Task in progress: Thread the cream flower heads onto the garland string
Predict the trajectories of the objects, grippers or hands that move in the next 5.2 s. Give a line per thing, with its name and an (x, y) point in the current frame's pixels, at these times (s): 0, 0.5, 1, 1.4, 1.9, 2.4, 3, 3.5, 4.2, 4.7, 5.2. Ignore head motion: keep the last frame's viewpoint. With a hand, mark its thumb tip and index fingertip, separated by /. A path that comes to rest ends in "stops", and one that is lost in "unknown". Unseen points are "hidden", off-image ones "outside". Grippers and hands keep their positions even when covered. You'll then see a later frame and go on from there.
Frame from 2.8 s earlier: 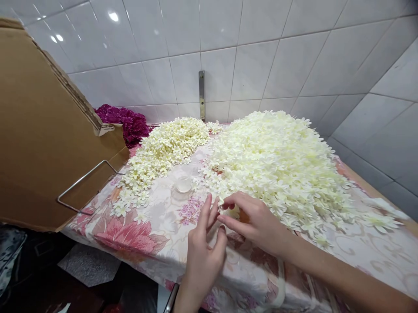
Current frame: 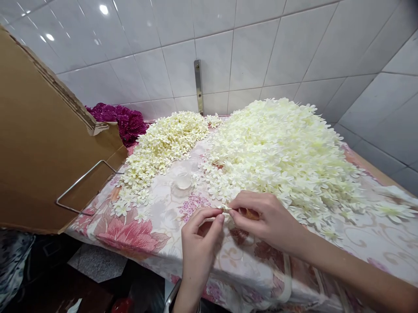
left hand: (222, 215)/(225, 214) (229, 220)/(220, 214) (225, 216)/(222, 221) (219, 208)/(221, 213) (226, 216)/(230, 215) (225, 219)/(222, 220) (222, 211)/(221, 213) (224, 216)/(230, 215) (231, 221)/(229, 215) (229, 219)/(226, 223) (225, 213)/(222, 212)
right hand: (232, 209)/(230, 220) (225, 218)/(227, 227) (251, 176)/(253, 188) (228, 212)/(229, 209) (230, 213)/(238, 228) (233, 208)/(235, 219) (241, 192)/(238, 191) (229, 213)/(242, 226) (229, 216)/(240, 228) (236, 208)/(243, 219) (263, 167)/(255, 168)

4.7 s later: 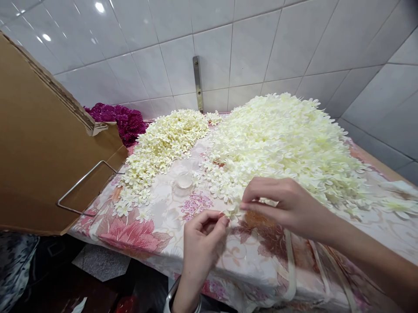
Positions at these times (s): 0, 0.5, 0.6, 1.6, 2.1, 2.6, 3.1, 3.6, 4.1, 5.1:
small cream flower head: (232, 213) (228, 209) (227, 206) (232, 212) (232, 216) (229, 210) (228, 204) (231, 210) (232, 212) (232, 215)
left hand: (231, 218)/(228, 222) (227, 212)/(224, 211) (224, 208)/(222, 206) (233, 222)/(234, 217) (234, 223)/(231, 225) (226, 213)/(223, 214) (220, 207)/(226, 205) (229, 216)/(232, 212) (230, 217)/(233, 214) (235, 222)/(234, 219)
right hand: (238, 207)/(245, 218) (266, 165)/(257, 165) (252, 180)/(242, 175) (232, 214)/(247, 231) (230, 224)/(243, 233) (263, 166)/(258, 149) (235, 207)/(230, 210) (235, 209)/(240, 222) (234, 213)/(244, 228) (233, 213)/(244, 224)

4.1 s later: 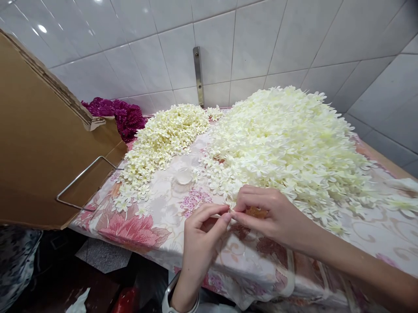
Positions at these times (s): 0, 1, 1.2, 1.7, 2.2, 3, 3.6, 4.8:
small cream flower head: (231, 209) (231, 212) (233, 215) (231, 214) (231, 211) (128, 163) (137, 200) (163, 211)
left hand: (229, 213)/(232, 210) (234, 219)/(232, 216) (239, 225)/(233, 224) (227, 218)/(229, 226) (229, 212)/(229, 218) (139, 155)/(139, 144) (146, 195)/(152, 200) (164, 215)/(163, 210)
right hand: (233, 210)/(243, 225) (232, 210)/(243, 221) (233, 218)/(242, 229) (240, 203)/(246, 219) (326, 131)/(294, 141) (292, 157)/(285, 166) (260, 179)/(260, 187) (217, 208)/(213, 213)

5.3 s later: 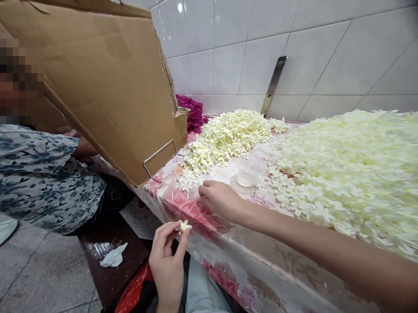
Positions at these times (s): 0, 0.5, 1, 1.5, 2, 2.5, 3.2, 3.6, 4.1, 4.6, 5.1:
small cream flower head: (185, 226) (209, 202) (228, 183) (237, 185) (256, 197) (260, 200) (269, 195) (271, 198) (268, 201) (280, 194) (273, 199)
left hand: (186, 230)/(181, 224) (213, 205)/(205, 193) (233, 188)/(227, 178) (243, 190)/(235, 185) (265, 201)/(257, 189) (236, 188)/(228, 180) (240, 188)/(237, 185) (270, 200)/(272, 207) (272, 201)/(273, 204) (254, 193)/(256, 194) (268, 200)/(270, 205)
right hand: (202, 197)/(202, 200) (312, 163)/(315, 167) (250, 177)/(252, 179) (250, 171)/(242, 179) (264, 206)/(251, 195) (266, 206)/(254, 202) (270, 197)/(273, 213) (272, 201)/(274, 211) (272, 207)/(260, 202) (278, 196)/(287, 210) (271, 203)/(283, 218)

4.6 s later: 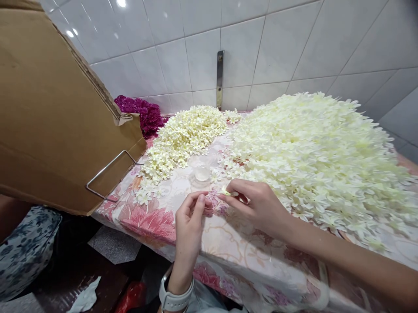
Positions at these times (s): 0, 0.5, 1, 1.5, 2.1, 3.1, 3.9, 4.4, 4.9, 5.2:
small cream flower head: (224, 190) (221, 196) (216, 201) (220, 200) (220, 196) (234, 208) (236, 206) (234, 204) (238, 208) (237, 210)
left hand: (203, 194)/(208, 194) (215, 199)/(220, 203) (215, 200)/(219, 204) (216, 203)/(220, 206) (219, 202)/(222, 201) (232, 210)/(229, 211) (235, 211)/(233, 208) (232, 207)/(230, 206) (237, 212)/(234, 208) (233, 209)/(232, 211)
right hand: (222, 193)/(232, 204) (219, 201)/(232, 211) (219, 204)/(208, 197) (224, 201)/(220, 206) (223, 204)/(208, 186) (247, 193)/(245, 199) (242, 203)/(240, 210) (242, 206)/(240, 206) (242, 204)/(245, 214) (243, 206)/(244, 215)

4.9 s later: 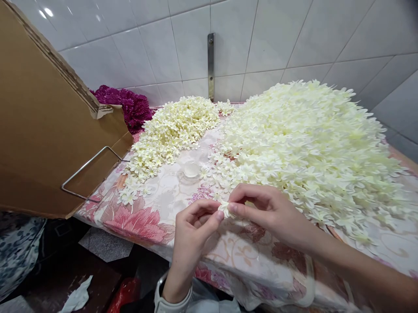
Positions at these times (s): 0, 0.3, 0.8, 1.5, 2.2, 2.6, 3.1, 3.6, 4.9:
left hand: (223, 211)/(220, 207) (219, 209)/(218, 211) (222, 209)/(220, 204) (214, 205)/(213, 204) (219, 207)/(215, 208) (216, 207)/(212, 210) (225, 213)/(218, 210) (222, 209)/(215, 205) (220, 207)/(214, 204)
right hand: (228, 204)/(231, 214) (230, 205)/(230, 215) (229, 204)/(226, 211) (239, 190)/(234, 185) (234, 199)/(233, 205) (232, 195)/(231, 192) (232, 200)/(228, 208) (229, 206)/(230, 212) (228, 210)/(227, 207)

